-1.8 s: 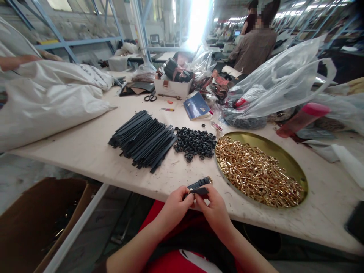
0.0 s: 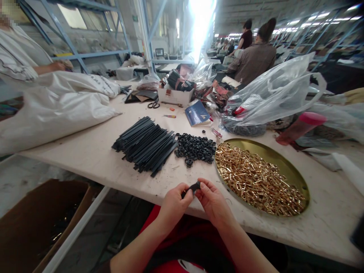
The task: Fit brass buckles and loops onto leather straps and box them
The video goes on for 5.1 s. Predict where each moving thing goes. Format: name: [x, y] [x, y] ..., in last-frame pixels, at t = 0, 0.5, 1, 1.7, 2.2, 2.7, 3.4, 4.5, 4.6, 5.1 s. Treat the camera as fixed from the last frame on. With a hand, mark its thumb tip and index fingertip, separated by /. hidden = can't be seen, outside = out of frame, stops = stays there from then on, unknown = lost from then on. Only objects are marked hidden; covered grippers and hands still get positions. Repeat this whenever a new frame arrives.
black leather strap: [191, 190] [192, 193] [192, 194] [189, 199] [195, 199] [197, 198] [182, 191] hidden hidden [198, 191]
black leather strap: hidden hidden hidden hidden hidden hidden [172, 145] [164, 203] [173, 202] [174, 192]
black leather strap with buckle: [196, 184] [196, 184] [196, 184] [196, 184] [196, 184] [196, 184] [185, 196] hidden hidden [199, 195]
brass buckle: hidden hidden [189, 192] [196, 195] [206, 196] [210, 197] hidden hidden hidden [207, 184]
black leather loop: [197, 185] [194, 189] [193, 194] [194, 197] hidden hidden hidden hidden hidden hidden
left hand: [191, 191]/[192, 198] [190, 195]/[189, 202] [188, 198]/[191, 192] [191, 197]/[189, 196] [196, 199]/[197, 195] [201, 198]/[199, 195] [169, 152]/[169, 153] [177, 186]/[182, 188] [182, 186]/[186, 187] [182, 181]/[185, 180]
right hand: [201, 184]/[200, 180] [197, 188]/[197, 183] [198, 192]/[197, 187] [196, 194]/[193, 199] [199, 193]/[198, 193] [203, 190]/[199, 193] [197, 180]/[194, 182] [189, 177]/[188, 180] [190, 169]/[188, 170] [194, 162]/[196, 165]

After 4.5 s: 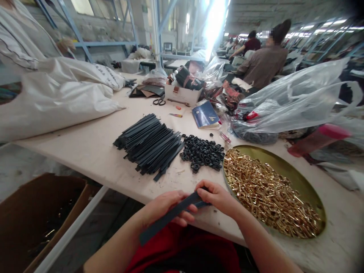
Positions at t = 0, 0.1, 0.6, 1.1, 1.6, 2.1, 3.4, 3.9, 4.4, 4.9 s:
black leather strap: [171, 215] [179, 213] [181, 202] [201, 200] [209, 195] [208, 187] [211, 205] [212, 204] [201, 193] [188, 174]
brass buckle: hidden hidden hidden hidden hidden [231, 169] [211, 205] [209, 205] [196, 190] hidden
black leather loop: hidden hidden [202, 166] [210, 195] [207, 196] hidden hidden hidden hidden hidden
left hand: [187, 198]/[191, 200] [191, 197]/[195, 198] [190, 190]/[194, 189] [200, 205]/[197, 216] [209, 199]/[208, 200] [204, 190]/[206, 194] [211, 207]/[206, 210] [212, 208]/[207, 212] [204, 196]/[201, 191] [188, 174]/[188, 180]
right hand: [198, 187]/[197, 190] [199, 177]/[196, 177] [202, 168]/[204, 172] [213, 195]/[211, 191] [213, 196]/[211, 182] [231, 170]/[230, 173] [215, 203]/[212, 204] [215, 205]/[213, 204] [207, 183]/[203, 191] [197, 165]/[196, 165]

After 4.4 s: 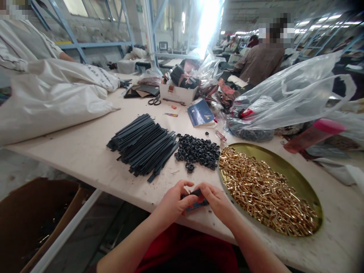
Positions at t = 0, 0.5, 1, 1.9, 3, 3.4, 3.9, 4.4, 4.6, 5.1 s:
black leather strap: [193, 194] [180, 174] [191, 185] [192, 199] [197, 211] [196, 215] [194, 209] [178, 196] [178, 197] [178, 194]
black leather strap: hidden hidden hidden hidden hidden hidden hidden [171, 153] [168, 156] [195, 190]
brass buckle: [188, 191] hidden hidden hidden [204, 202] [211, 214] [208, 211] hidden hidden hidden
black leather loop: hidden [191, 165] [198, 179] [199, 194] [202, 209] hidden hidden hidden hidden hidden
left hand: [196, 197]/[194, 192] [181, 175]/[181, 181] [193, 184]/[192, 189] [197, 197]/[199, 200] [200, 213]/[198, 212] [202, 224]/[201, 217] [202, 215]/[202, 201] [165, 162]/[164, 161] [163, 163]/[162, 163] [172, 200]/[174, 199]
right hand: [200, 184]/[195, 192] [191, 165]/[191, 165] [202, 178]/[201, 175] [202, 189]/[198, 180] [205, 205]/[206, 213] [201, 214]/[200, 215] [199, 206]/[194, 202] [196, 192]/[193, 192] [197, 191]/[193, 190] [218, 189]/[209, 185]

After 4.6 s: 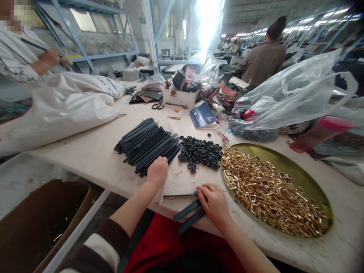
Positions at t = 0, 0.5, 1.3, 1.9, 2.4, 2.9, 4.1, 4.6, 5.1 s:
black leather strap: [172, 157] [198, 189] [180, 211] [188, 210] [201, 226] [183, 238] [198, 187] [202, 193] [197, 201]
brass buckle: hidden hidden hidden hidden hidden hidden [229, 167] [214, 197] [207, 206]
black leather loop: hidden hidden [217, 167] [215, 179] [218, 192] [210, 198] hidden hidden hidden
left hand: [167, 164]/[166, 164] [176, 198]/[178, 198] [188, 196]/[193, 195] [192, 203]/[199, 210] [193, 236]/[203, 235] [193, 240]/[192, 232] [196, 193]/[196, 199] [214, 198]/[208, 201] [206, 209]/[203, 213]
right hand: [200, 191]/[197, 189] [219, 187]/[211, 184] [216, 170]/[219, 171] [218, 181]/[214, 173] [220, 189]/[218, 187] [212, 199]/[209, 195] [232, 170]/[231, 173] [219, 202]/[212, 203] [206, 215]/[203, 196]

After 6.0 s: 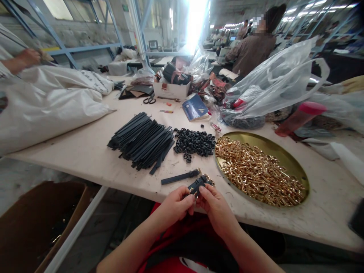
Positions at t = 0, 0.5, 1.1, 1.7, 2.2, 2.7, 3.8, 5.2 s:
black leather strap: [195, 190] [196, 187] [194, 183] [185, 166] [191, 173] [193, 186] [198, 193] [176, 175]
brass buckle: [192, 193] [192, 189] [188, 184] hidden hidden hidden [208, 187] hidden
black leather loop: hidden hidden hidden [201, 152] [200, 169] [198, 184] [199, 194] hidden
left hand: [196, 196]/[194, 201] [196, 192]/[194, 197] [195, 189]/[189, 191] [187, 166]/[187, 173] [192, 175]/[192, 183] [195, 189]/[196, 186] [201, 200]/[198, 196] [178, 162]/[177, 165]
right hand: [200, 187]/[198, 193] [201, 184]/[199, 190] [193, 186]/[193, 192] [201, 154]/[201, 154] [202, 167]/[198, 169] [201, 182]/[197, 183] [202, 189]/[205, 188] [190, 175]/[189, 175]

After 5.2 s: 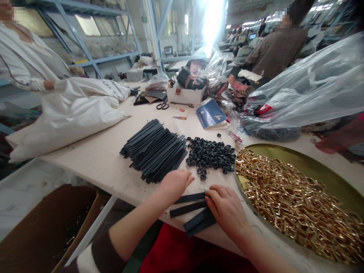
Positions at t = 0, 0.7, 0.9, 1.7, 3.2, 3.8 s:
black leather strap: hidden [183, 159] [178, 201] [186, 231] hidden [220, 196]
brass buckle: hidden hidden hidden hidden [246, 189] [254, 183]
black leather loop: hidden [203, 177] [201, 173] [212, 198] hidden hidden
left hand: [193, 180]/[190, 183] [181, 167]/[182, 167] [184, 183]/[188, 183] [201, 214]/[200, 217] unknown
right hand: [207, 199]/[204, 198] [206, 179]/[204, 178] [205, 178]/[203, 180] [214, 197]/[211, 192] [248, 199]/[243, 187] [258, 178]/[252, 183]

